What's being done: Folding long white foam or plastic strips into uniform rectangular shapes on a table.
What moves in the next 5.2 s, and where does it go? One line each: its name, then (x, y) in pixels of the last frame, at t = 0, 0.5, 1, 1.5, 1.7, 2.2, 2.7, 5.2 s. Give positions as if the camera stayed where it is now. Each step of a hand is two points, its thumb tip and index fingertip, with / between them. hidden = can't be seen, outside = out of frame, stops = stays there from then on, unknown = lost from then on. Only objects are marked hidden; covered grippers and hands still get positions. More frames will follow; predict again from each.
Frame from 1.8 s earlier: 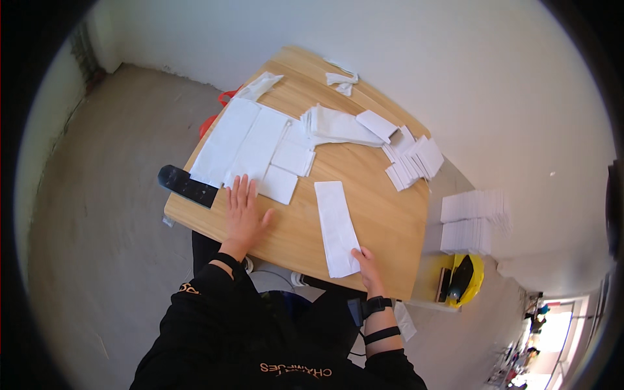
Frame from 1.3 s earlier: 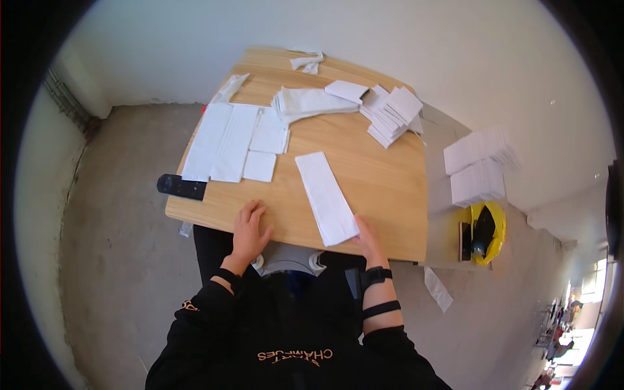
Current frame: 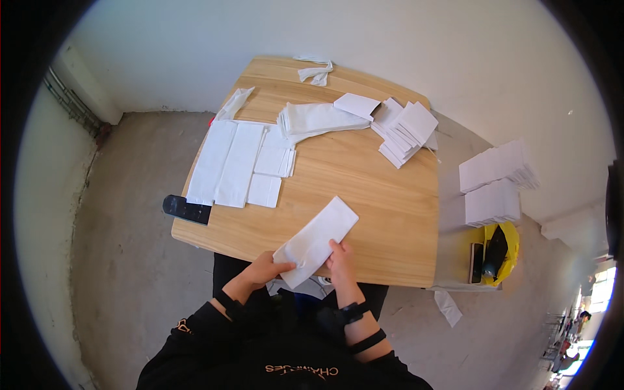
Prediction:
stack of long white strips: (316, 242) (338, 224) (347, 213) (347, 211) (346, 210) (349, 211) (346, 211) (360, 204)
left hand: (294, 264)/(294, 257) (299, 225)/(298, 221) (307, 209)/(302, 196) (303, 209)/(303, 201) (302, 209)/(301, 201) (301, 203)/(299, 201) (298, 205)/(296, 202) (339, 296)/(353, 253)
right hand: (326, 240)/(327, 235) (375, 230)/(377, 226) (382, 227)/(395, 216) (384, 225)/(387, 220) (385, 223)/(387, 219) (385, 225)/(392, 218) (385, 225)/(391, 218) (386, 261)/(386, 263)

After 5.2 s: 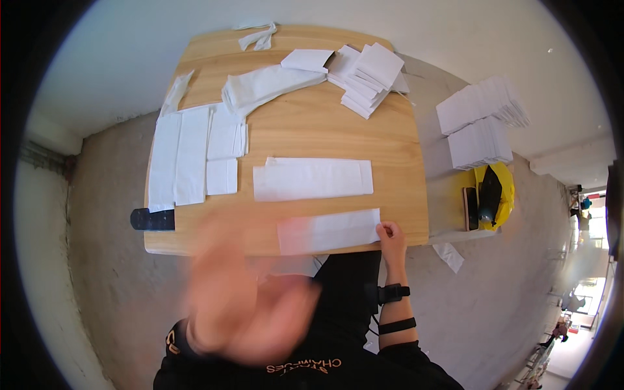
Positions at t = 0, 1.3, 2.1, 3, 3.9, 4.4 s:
long white strip with centre seam: (330, 231) (325, 219) (309, 222) stops
left hand: (303, 310)/(299, 266) (295, 247)/(291, 208) (343, 227)/(340, 224) (338, 227)/(336, 226) (330, 229)/(329, 228) (334, 233)/(332, 232)
right hand: (372, 222)/(372, 223) (367, 217)/(366, 217) (359, 222)/(353, 216) (346, 231)/(352, 217) (354, 227)/(355, 224) (345, 235)/(345, 229)

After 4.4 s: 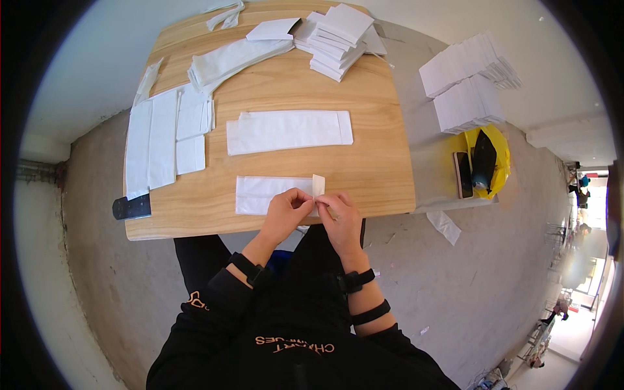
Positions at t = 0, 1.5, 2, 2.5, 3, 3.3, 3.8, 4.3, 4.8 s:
long white strip with centre seam: (281, 191) (281, 190) (288, 189) (293, 187) (285, 184) stops
long white strip with centre seam: hidden hidden hidden (331, 201) (313, 194) stops
left hand: (311, 203)/(309, 202) (305, 197)/(306, 199) (318, 206)/(313, 201) (313, 204)/(310, 198) (268, 194)/(269, 194) stops
right hand: (321, 204)/(320, 198) (340, 199)/(340, 195) (340, 198)/(342, 187) (341, 207)/(341, 197) (355, 204)/(356, 197) (358, 200)/(360, 193) (353, 208)/(352, 192) (350, 200)/(349, 194) (348, 204)/(349, 191)

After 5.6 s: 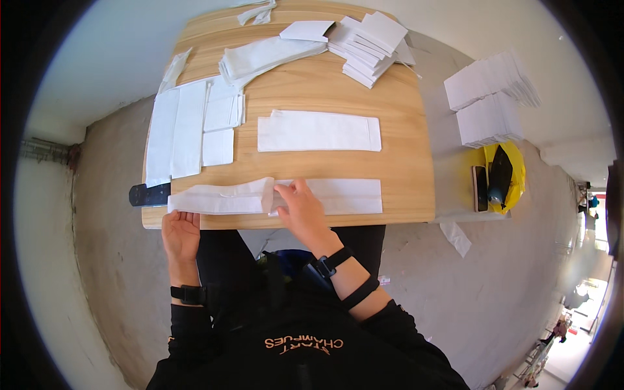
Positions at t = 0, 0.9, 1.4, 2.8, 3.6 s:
long white strip with centre seam: (222, 199) (252, 170) (312, 190) (352, 186) (353, 187)
long white strip with centre seam: (329, 197) (329, 197) (329, 197) (283, 188) (284, 189)
left hand: (172, 210)/(178, 198) (244, 199)/(245, 188) (351, 230)/(353, 208) (256, 194)/(242, 189) (254, 190)/(247, 190)
right hand: (281, 207)/(278, 189) (294, 199)/(294, 183) (350, 194)/(353, 187) (396, 188)/(402, 176) (397, 190)/(407, 174)

